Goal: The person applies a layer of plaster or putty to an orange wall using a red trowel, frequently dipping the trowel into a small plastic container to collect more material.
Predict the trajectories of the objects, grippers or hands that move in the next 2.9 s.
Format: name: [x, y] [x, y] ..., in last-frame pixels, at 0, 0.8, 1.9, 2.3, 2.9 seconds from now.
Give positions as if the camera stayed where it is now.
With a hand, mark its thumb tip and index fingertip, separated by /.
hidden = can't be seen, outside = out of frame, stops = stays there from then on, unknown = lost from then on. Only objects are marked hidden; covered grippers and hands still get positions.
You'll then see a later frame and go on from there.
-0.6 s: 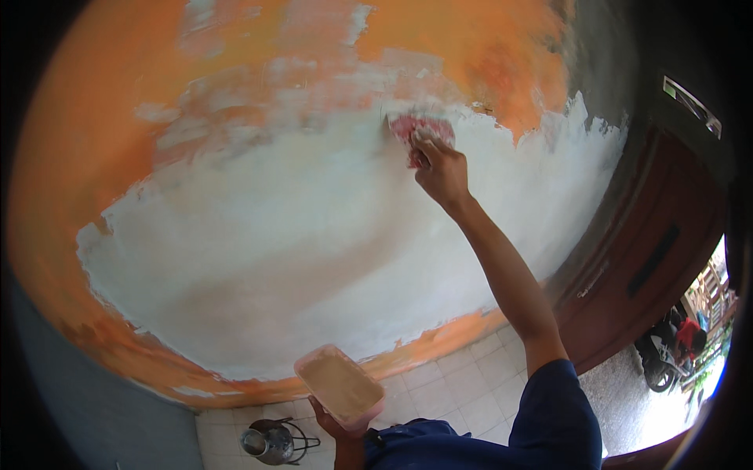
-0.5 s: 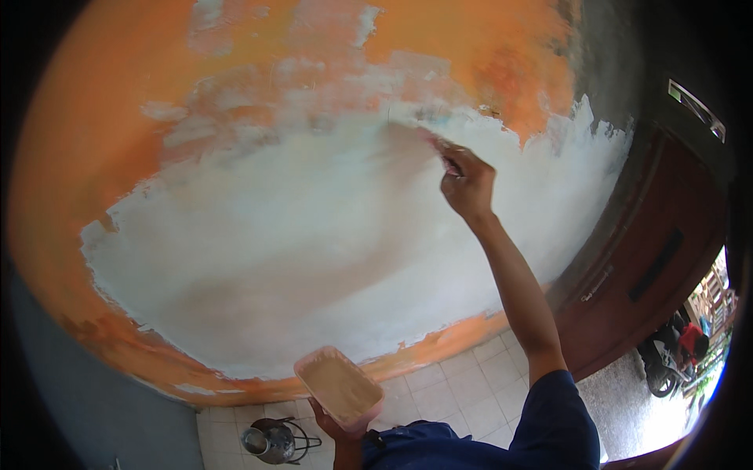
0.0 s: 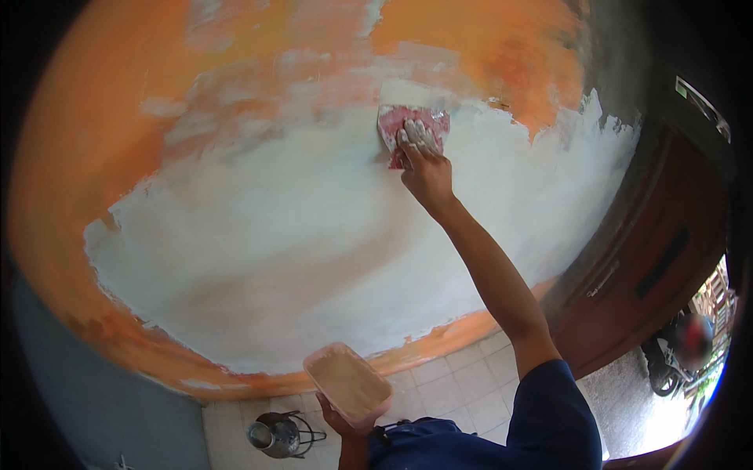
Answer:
red plastic trowel: [412, 128] [404, 129] [425, 111] [402, 171] [445, 124]
right hand: [414, 164]/[402, 137] [404, 155]/[397, 138] [439, 137]/[431, 118] [398, 194]/[392, 176] [437, 145]/[437, 131]

